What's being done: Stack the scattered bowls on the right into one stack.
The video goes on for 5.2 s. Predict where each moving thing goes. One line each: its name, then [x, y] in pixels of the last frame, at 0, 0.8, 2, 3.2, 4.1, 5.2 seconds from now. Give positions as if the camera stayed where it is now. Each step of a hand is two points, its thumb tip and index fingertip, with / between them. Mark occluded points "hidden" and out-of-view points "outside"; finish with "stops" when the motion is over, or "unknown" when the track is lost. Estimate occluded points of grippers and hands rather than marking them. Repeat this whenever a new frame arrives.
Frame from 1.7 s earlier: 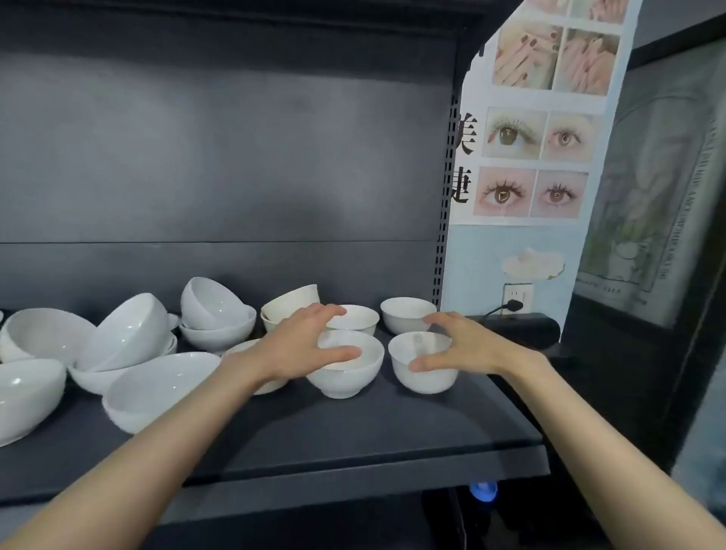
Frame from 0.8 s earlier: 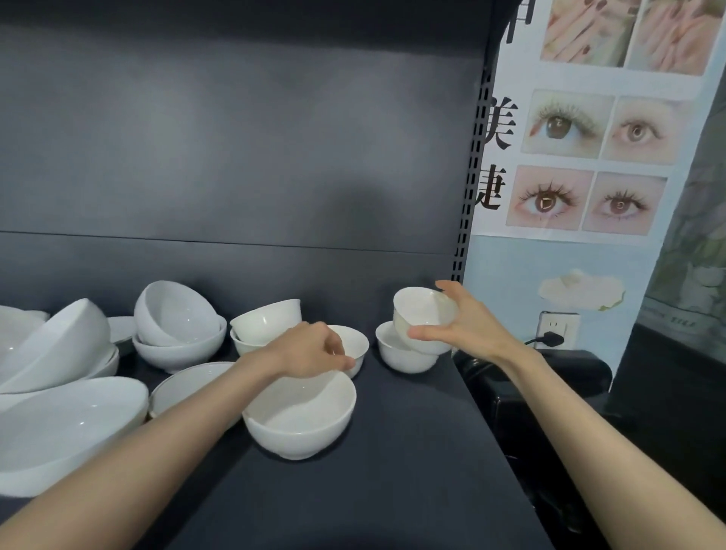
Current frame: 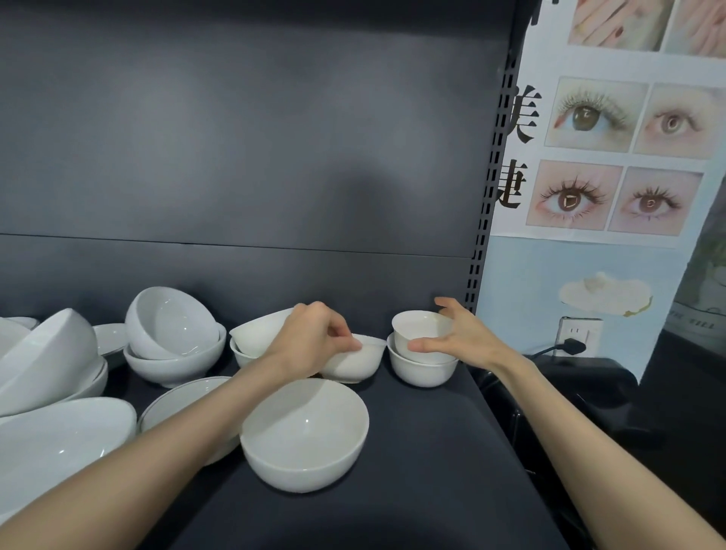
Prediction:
small white bowl: [422, 337] [407, 356] stops
small white bowl: [352, 357] [428, 317] [407, 326] [408, 327] [406, 338] [406, 338]
pair of small white bowls: [259, 338] [259, 338] [259, 338] [259, 338] [259, 338] [287, 344]
left hand: [359, 338]/[349, 346] [421, 315]/[422, 316] [403, 341]/[402, 336] [389, 347]/[391, 325] [235, 350]/[221, 314] [273, 364]/[259, 319]
right hand: [407, 342]/[432, 295] [427, 381]/[439, 334] [403, 376]/[422, 331] [423, 376]/[437, 328] [307, 322]/[316, 299] [297, 341]/[306, 338]

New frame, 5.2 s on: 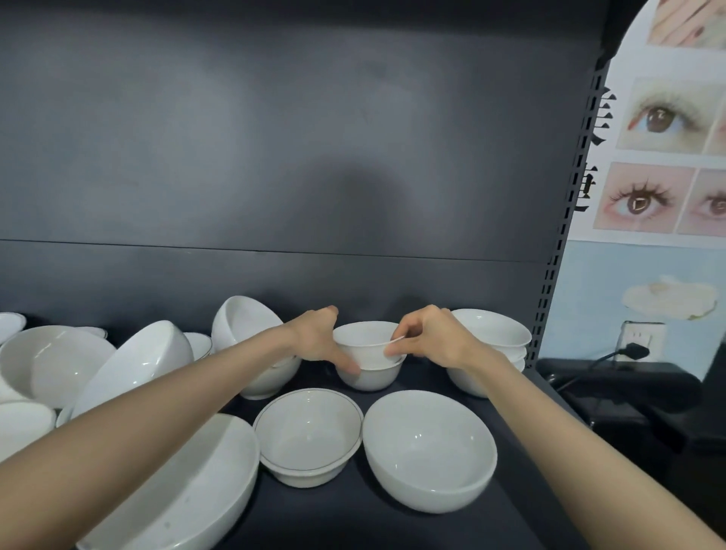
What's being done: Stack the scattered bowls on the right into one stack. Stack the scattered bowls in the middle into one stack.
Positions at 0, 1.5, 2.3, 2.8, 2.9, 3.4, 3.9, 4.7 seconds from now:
pair of small white bowls: [370, 354] [493, 307] [489, 316] [486, 315] [486, 314] [488, 315] stops
left hand: [362, 375]/[333, 327] [497, 329]/[467, 295] [496, 357]/[457, 305] [489, 354]/[470, 322] [490, 355]/[472, 324] [507, 352]/[471, 325] [476, 338]/[455, 323] [359, 440]/[338, 389]
right hand: [384, 351]/[393, 348] [523, 305]/[529, 300] [517, 322]/[523, 280] [509, 316]/[513, 288] [509, 317]/[513, 288] [511, 315]/[514, 288] [516, 308]/[514, 277] [443, 400]/[443, 371]

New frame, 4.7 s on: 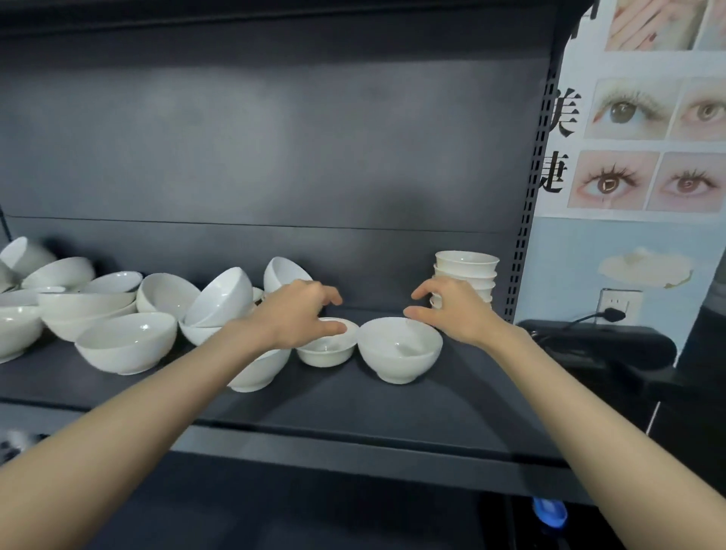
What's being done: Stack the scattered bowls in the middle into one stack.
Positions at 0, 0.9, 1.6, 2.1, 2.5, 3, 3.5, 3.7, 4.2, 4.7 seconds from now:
white footed bowl: [399, 348] [387, 318] [262, 317] [254, 334] [251, 334] [251, 337] [345, 317] [409, 322] [445, 325] [443, 325]
white footed bowl: [259, 369] [259, 355] [245, 364] [239, 372] [237, 372] [237, 374] [331, 357] [400, 362] [442, 359] [438, 358]
left hand: [347, 322]/[339, 300] [297, 365]/[244, 304] [252, 379]/[227, 326] [227, 394]/[239, 335] [226, 391]/[238, 336] [221, 393]/[236, 341] [319, 373]/[319, 323] [391, 379]/[379, 327] [441, 373]/[416, 328] [410, 359]/[399, 341]
right hand: [404, 308]/[410, 296] [371, 336]/[402, 279] [233, 337]/[283, 279] [224, 357]/[273, 293] [218, 366]/[264, 300] [224, 364]/[276, 302] [340, 343]/[378, 293] [412, 351]/[426, 315] [453, 350]/[456, 317] [446, 340]/[453, 298]

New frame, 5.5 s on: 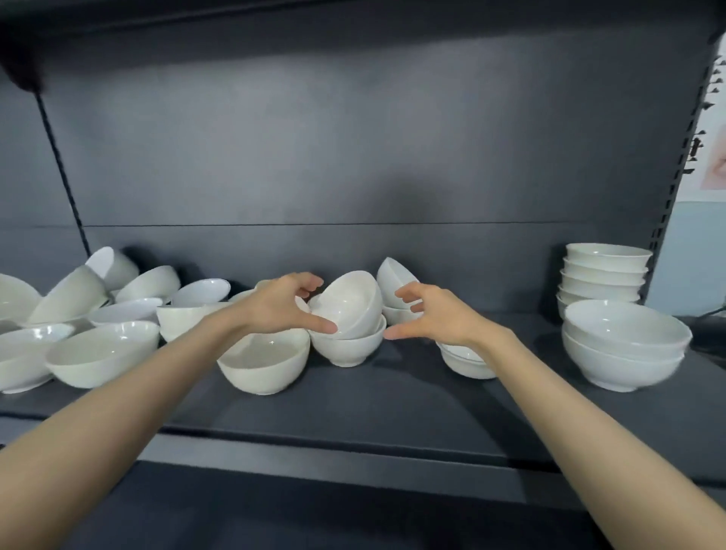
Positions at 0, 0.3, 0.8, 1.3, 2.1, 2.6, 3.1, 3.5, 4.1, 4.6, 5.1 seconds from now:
pair of white footed bowls: [347, 319] [349, 318] [349, 322] [344, 325] [398, 250] [419, 252] [415, 268] [412, 272] stops
white footed bowl: [397, 281] [397, 281] [397, 281] [397, 281] [397, 281] [397, 281] [397, 299] [402, 302] [408, 305] stops
left hand: [343, 333]/[326, 287] [344, 337]/[332, 271] [350, 334]/[345, 274] [341, 330]/[341, 274] [387, 260]/[369, 215] [414, 256]/[399, 244] [411, 272]/[395, 255] [405, 279]/[398, 258] [395, 299]/[391, 259] [400, 291]/[395, 261] [397, 290]/[391, 268]
right hand: [383, 334]/[393, 291] [359, 350]/[371, 313] [345, 350]/[354, 310] [349, 352]/[344, 312] [398, 277]/[410, 247] [425, 275]/[431, 250] [420, 290]/[425, 267] [416, 296]/[423, 270] [424, 304]/[422, 271] [422, 306]/[425, 266] [421, 304]/[421, 273]

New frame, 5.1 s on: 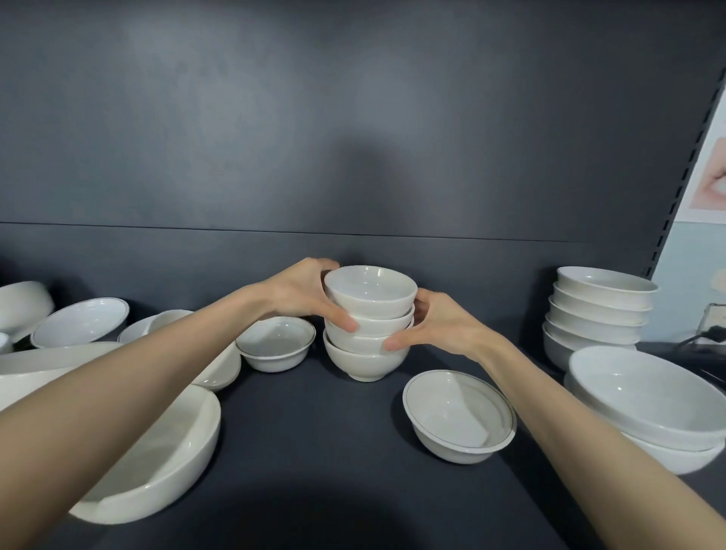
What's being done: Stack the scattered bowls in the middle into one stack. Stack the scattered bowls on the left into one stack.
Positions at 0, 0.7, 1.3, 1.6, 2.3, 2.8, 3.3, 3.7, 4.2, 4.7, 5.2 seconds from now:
white footed bowl: [648, 396] [648, 396] [648, 396] [648, 396] [648, 396] [648, 396] [650, 397] [590, 307] [393, 216] [378, 250] [373, 255]
white footed bowl: [669, 456] [669, 456] [669, 456] [669, 456] [669, 456] [669, 456] [676, 460] [612, 371] [391, 257] [374, 281] [371, 285]
left hand: [355, 332]/[348, 298] [357, 319]/[348, 286] [363, 318]/[352, 287] [363, 321]/[350, 285] [420, 302]/[416, 283] [683, 484]/[567, 370] [694, 494]/[633, 410] [645, 392]/[542, 314] [414, 271]/[356, 220] [393, 293]/[356, 255] [387, 298]/[354, 261]
right hand: [387, 347]/[386, 302] [384, 348]/[387, 303] [385, 330]/[393, 296] [386, 334]/[392, 298] [489, 305]/[494, 288] [684, 404]/[676, 345] [673, 438]/[669, 377] [623, 325]/[607, 273] [396, 222]/[415, 214] [380, 247]/[403, 240] [375, 251]/[400, 232]

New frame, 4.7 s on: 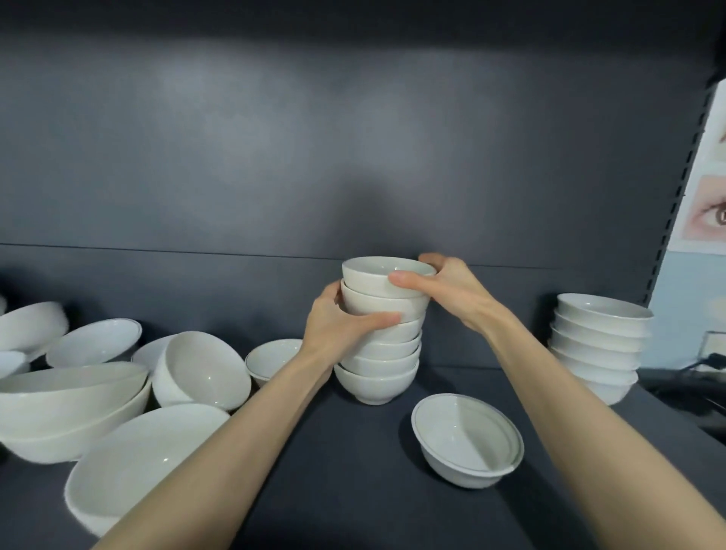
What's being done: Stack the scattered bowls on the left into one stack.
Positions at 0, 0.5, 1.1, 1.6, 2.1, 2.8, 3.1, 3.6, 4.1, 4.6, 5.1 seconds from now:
shallow white rimmed bowl: [466, 439] [466, 439] [466, 439] [466, 439] [466, 439] [466, 439] [466, 439] [466, 439] [458, 441] [360, 405] [279, 355]
left hand: [402, 317]/[365, 280] [397, 322]/[363, 285] [397, 324]/[355, 283] [396, 325]/[358, 283] [399, 327]/[358, 285] [364, 306]/[344, 280] [401, 343]/[386, 312] [436, 470]/[408, 421] [387, 495]/[361, 447] [252, 417]/[240, 385] [196, 327]/[195, 308]
right hand: [390, 274]/[410, 266] [384, 277]/[407, 259] [385, 275]/[405, 257] [386, 285]/[401, 267] [389, 284]/[402, 269] [424, 285]/[428, 271] [472, 322]/[472, 304] [484, 469]/[478, 399] [458, 481]/[474, 398] [345, 438]/[383, 363] [240, 368]/[303, 325]

